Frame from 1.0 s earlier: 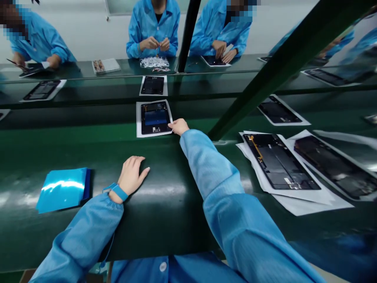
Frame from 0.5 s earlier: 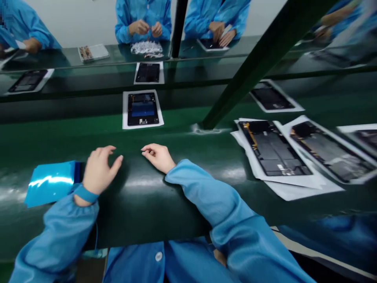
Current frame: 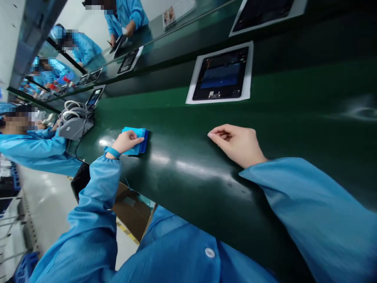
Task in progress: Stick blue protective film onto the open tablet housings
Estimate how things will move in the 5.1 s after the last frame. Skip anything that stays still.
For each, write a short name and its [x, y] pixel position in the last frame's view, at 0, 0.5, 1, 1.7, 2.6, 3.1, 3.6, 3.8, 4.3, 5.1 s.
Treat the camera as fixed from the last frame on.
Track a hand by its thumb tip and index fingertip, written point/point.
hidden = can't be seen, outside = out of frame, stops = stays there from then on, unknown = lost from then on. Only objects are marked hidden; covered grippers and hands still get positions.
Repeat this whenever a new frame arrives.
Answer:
blue protective film: [134, 137] [132, 141] [176, 147] [180, 147] [154, 128] [153, 136] [174, 129] [176, 131] [216, 122] [257, 116]
light blue backing strip: hidden hidden hidden [184, 161] [132, 224] [142, 203] hidden hidden hidden hidden
left hand: [144, 139]/[136, 141] [133, 135]/[129, 139] [184, 158]/[177, 163] [182, 159]/[172, 162] [142, 127]/[135, 134] [144, 139]/[138, 146] [164, 137]/[157, 145] [174, 136]/[170, 144] [200, 142]/[192, 149] [216, 135]/[209, 141]
right hand: [211, 135]/[209, 136] [205, 139]/[202, 138] [176, 169]/[176, 160] [179, 162]/[183, 159] [126, 227]/[127, 227] [130, 199]/[131, 194] [171, 185]/[170, 180] [182, 148]/[186, 151] [237, 123]/[235, 128] unknown

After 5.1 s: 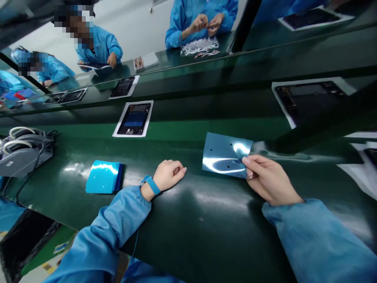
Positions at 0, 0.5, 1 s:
blue protective film: [210, 160] [225, 157] [225, 157]

